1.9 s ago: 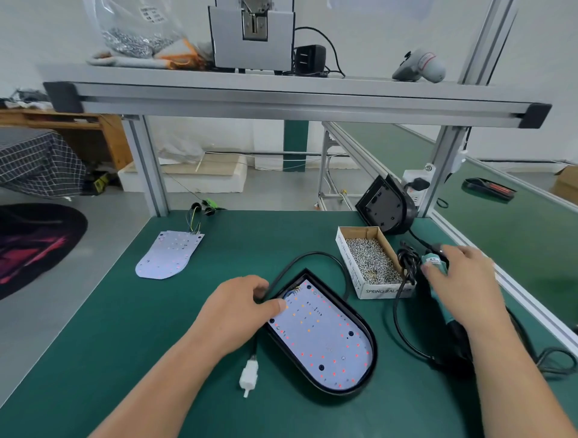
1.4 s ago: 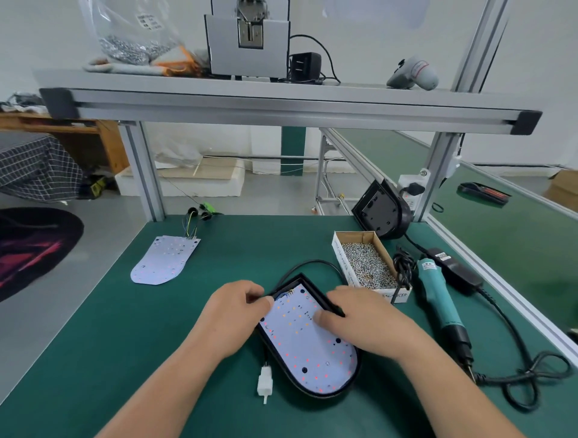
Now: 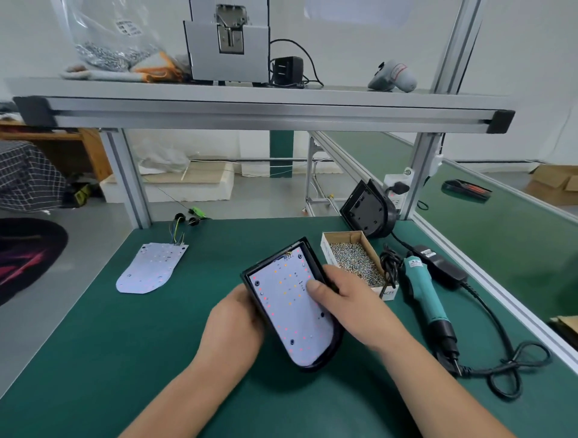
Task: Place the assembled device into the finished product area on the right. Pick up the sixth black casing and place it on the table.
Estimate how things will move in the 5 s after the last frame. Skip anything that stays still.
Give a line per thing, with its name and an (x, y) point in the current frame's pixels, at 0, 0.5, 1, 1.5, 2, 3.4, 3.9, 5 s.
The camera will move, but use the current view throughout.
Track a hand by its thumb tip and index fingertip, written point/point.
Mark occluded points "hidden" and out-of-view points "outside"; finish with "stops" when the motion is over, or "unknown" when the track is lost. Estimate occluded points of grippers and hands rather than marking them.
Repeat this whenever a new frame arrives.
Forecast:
assembled black lamp with LED board: (294, 304) (318, 287) (503, 230) outside outside hidden hidden hidden
black plastic casing: (365, 210) (365, 210) (365, 210) (365, 210) (365, 210) (364, 213) (375, 211) (291, 332)
left hand: (251, 313)/(267, 306) (249, 292)/(253, 271) (266, 297)/(270, 292) (271, 302)/(274, 294) (272, 304)/(276, 297) (270, 301)/(270, 300) (270, 301)/(270, 300) (252, 291)/(260, 277)
right hand: (310, 282)/(311, 290) (333, 267)/(350, 277) (534, 212)/(543, 224) outside outside (385, 201)/(383, 195) (399, 196)/(404, 195) (304, 321)/(308, 324)

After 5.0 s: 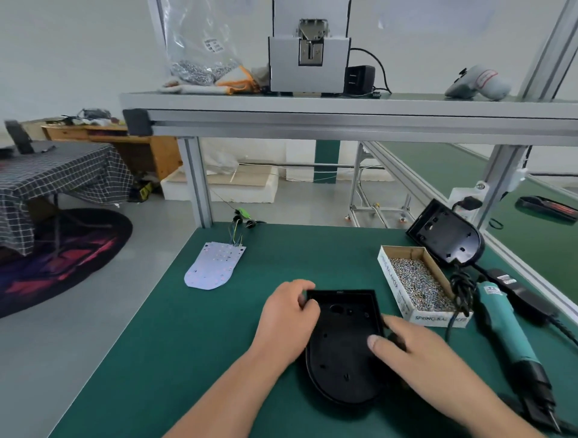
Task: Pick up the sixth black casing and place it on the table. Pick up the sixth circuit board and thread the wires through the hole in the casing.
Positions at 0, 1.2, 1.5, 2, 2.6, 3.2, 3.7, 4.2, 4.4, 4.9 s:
black plastic casing: (344, 346) (358, 349) stops
white LED circuit board with cable: (214, 265) (216, 272) (221, 278) (240, 301) (205, 275) (296, 342) (267, 315) (332, 382) (305, 373) (318, 335)
left hand: (311, 300)/(319, 286) (285, 282)/(296, 278) (286, 279)/(295, 268) (305, 286)/(307, 290) (263, 260)/(276, 254) (296, 264)/(301, 259) (224, 234)/(234, 236) (336, 290)/(338, 297) (317, 284)/(328, 283) (278, 260)/(284, 258)
right hand: (368, 339)/(371, 343) (261, 234)/(253, 236) (280, 249)/(276, 252) (332, 276)/(315, 258) (376, 246)/(364, 240) (320, 282)/(310, 270) (369, 271)/(362, 263) (334, 274)/(323, 263) (327, 267)/(322, 257) (369, 260)/(370, 262)

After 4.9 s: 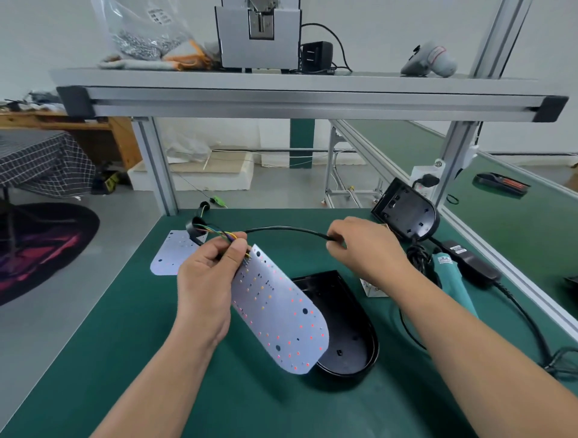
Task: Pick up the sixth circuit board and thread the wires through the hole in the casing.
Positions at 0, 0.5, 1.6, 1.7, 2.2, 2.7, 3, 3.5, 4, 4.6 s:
black plastic casing: (341, 323) (341, 323) (354, 318) (355, 319) (337, 326) (322, 307) (319, 310) (313, 314) (368, 346) (366, 326)
white LED circuit board with cable: (280, 312) (292, 334) (314, 338) (317, 336) (293, 348) (285, 338) (282, 337) (274, 337) (287, 320) (269, 317)
left hand: (239, 242)/(244, 239) (266, 267)/(271, 266) (288, 267)/(290, 261) (287, 266)/(292, 262) (287, 272)/(293, 266) (280, 259)/(278, 254) (275, 258)/(277, 253) (277, 258)/(275, 251) (266, 255)/(265, 251) (244, 246)/(258, 258)
right hand: (331, 237)/(332, 240) (324, 260)/(323, 253) (314, 279)/(316, 271) (313, 279)/(315, 274) (300, 280)/(306, 258) (322, 269)/(307, 259) (308, 280)/(301, 282) (348, 234)/(349, 238) (357, 222)/(355, 234) (398, 214)/(395, 219)

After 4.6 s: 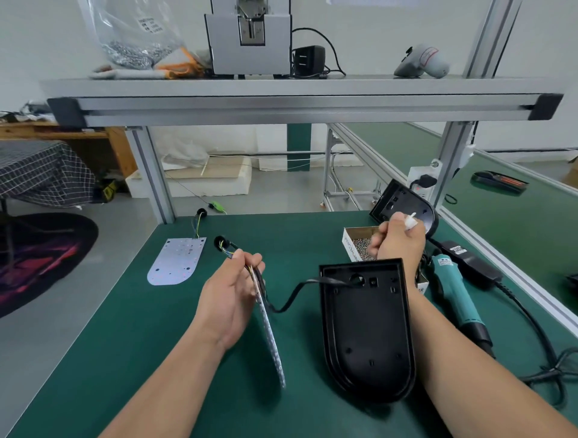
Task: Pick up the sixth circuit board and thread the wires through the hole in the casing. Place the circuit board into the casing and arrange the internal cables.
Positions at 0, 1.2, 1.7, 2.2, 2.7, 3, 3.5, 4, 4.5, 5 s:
black plastic casing: (368, 330) (335, 296) (311, 287) (291, 282) (307, 292) (308, 289) (300, 275) (296, 271) (306, 276) (302, 270)
white LED circuit board with cable: (268, 325) (315, 356) (289, 340) (270, 329) (281, 347) (285, 344) (288, 335) (292, 332) (305, 344) (310, 333)
left hand: (241, 253)/(255, 265) (301, 285)/(295, 292) (282, 273)/(274, 279) (269, 272)/(264, 279) (283, 282)/(274, 288) (282, 278)/(272, 282) (274, 269)/(263, 259) (271, 271)/(270, 255) (285, 282)/(279, 269) (279, 278)/(273, 275)
right hand: (396, 216)/(393, 221) (354, 216)/(354, 219) (321, 284)/(329, 289) (370, 255)/(350, 225) (316, 276)/(296, 260) (313, 273)/(307, 267) (308, 284)/(302, 254) (323, 273)/(317, 270) (333, 294)/(315, 295) (347, 236)/(340, 233)

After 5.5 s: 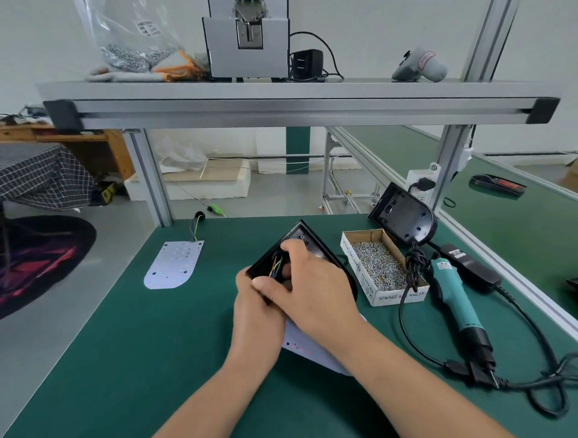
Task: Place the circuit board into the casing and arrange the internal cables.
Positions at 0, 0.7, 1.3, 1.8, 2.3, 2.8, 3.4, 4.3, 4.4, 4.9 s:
black plastic casing: (303, 257) (294, 266) (297, 270) (302, 273) (305, 275) (306, 272) (307, 275) (309, 286) (310, 287) (318, 292)
white LED circuit board with cable: (309, 348) (354, 333) (349, 333) (342, 337) (348, 326) (350, 334) (349, 332) (346, 324) (347, 322) (356, 320)
left hand: (278, 294)/(271, 285) (278, 275)/(273, 260) (289, 280)/(282, 258) (295, 284)/(287, 258) (296, 284)/(289, 258) (298, 284)/(288, 256) (302, 288)/(292, 257) (281, 271)/(287, 263) (281, 270)/(288, 263) (284, 274)/(291, 272)
right hand: (255, 275)/(281, 245) (289, 256)/(289, 246) (293, 258)/(288, 256) (299, 252)/(299, 248) (299, 253)/(304, 253) (298, 256)/(292, 257) (301, 251)/(304, 257) (297, 258)/(291, 259) (299, 257)/(296, 258) (299, 258)/(303, 268)

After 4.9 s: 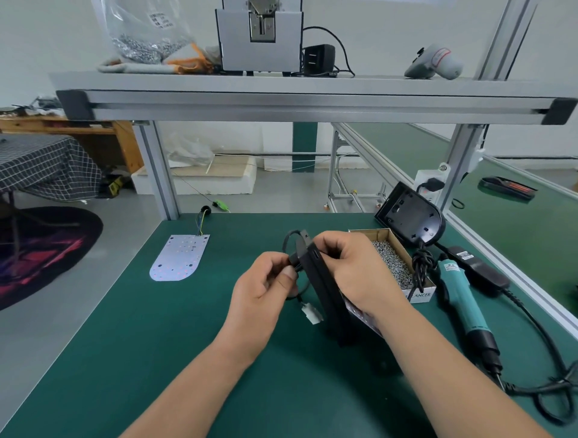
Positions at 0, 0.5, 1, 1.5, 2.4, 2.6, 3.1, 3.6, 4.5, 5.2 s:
black plastic casing: (323, 289) (320, 292) (315, 295) (318, 291) (310, 294) (303, 299) (295, 300) (305, 288) (288, 270) (288, 270)
white LED circuit board with cable: (361, 318) (367, 332) (358, 322) (361, 329) (361, 321) (358, 320) (341, 324) (350, 321) (310, 284) (302, 275)
left hand: (290, 270)/(297, 268) (292, 273)/(292, 257) (292, 279)/(294, 261) (291, 268)/(293, 258) (272, 263)/(281, 258) (267, 267)/(276, 257) (261, 280)/(271, 261) (305, 279)/(301, 256) (275, 259)/(278, 248) (284, 263)/(276, 249)
right hand: (305, 254)/(309, 265) (305, 258)/(303, 261) (300, 262)/(291, 268) (300, 260)/(290, 261) (326, 253)/(345, 271) (327, 257)/(349, 273) (329, 260)/(342, 273) (338, 258)/(345, 272) (329, 268)/(332, 270) (323, 261)/(326, 264)

